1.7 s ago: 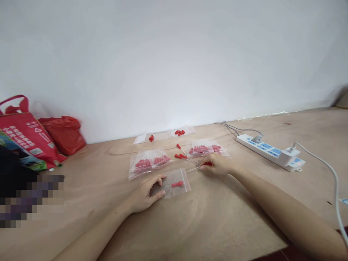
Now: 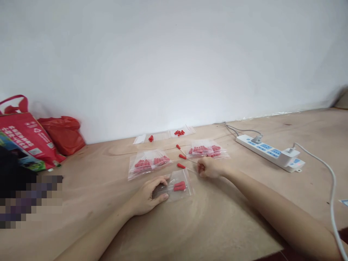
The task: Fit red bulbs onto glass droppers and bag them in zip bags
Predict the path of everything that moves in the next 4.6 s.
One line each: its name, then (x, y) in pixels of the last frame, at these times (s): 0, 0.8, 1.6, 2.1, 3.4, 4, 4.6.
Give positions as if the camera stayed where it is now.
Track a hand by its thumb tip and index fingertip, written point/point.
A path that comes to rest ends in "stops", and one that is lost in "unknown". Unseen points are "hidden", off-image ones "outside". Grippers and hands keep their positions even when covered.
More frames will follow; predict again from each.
glass dropper with red bulb: (185, 167) (199, 156) (198, 159) (199, 159) (198, 160) (182, 178) (177, 181)
left hand: (167, 195)/(167, 188) (166, 194)/(163, 191) (166, 194)/(161, 191) (166, 194)/(162, 192) (166, 195)/(162, 192) (166, 195)/(170, 179) (166, 196)/(174, 185)
right hand: (202, 175)/(198, 172) (196, 159)/(200, 145) (198, 157)/(202, 154) (198, 157)/(203, 154) (198, 160)/(203, 156) (184, 178)/(182, 182) (200, 167)/(197, 162)

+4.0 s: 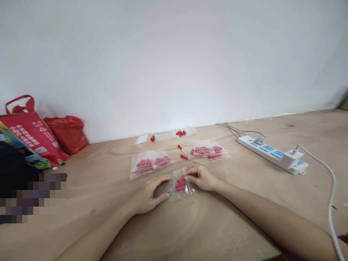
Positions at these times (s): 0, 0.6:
left hand: (168, 195)/(171, 179) (168, 196)/(176, 185)
right hand: (185, 178)/(183, 182) (201, 168)/(198, 162)

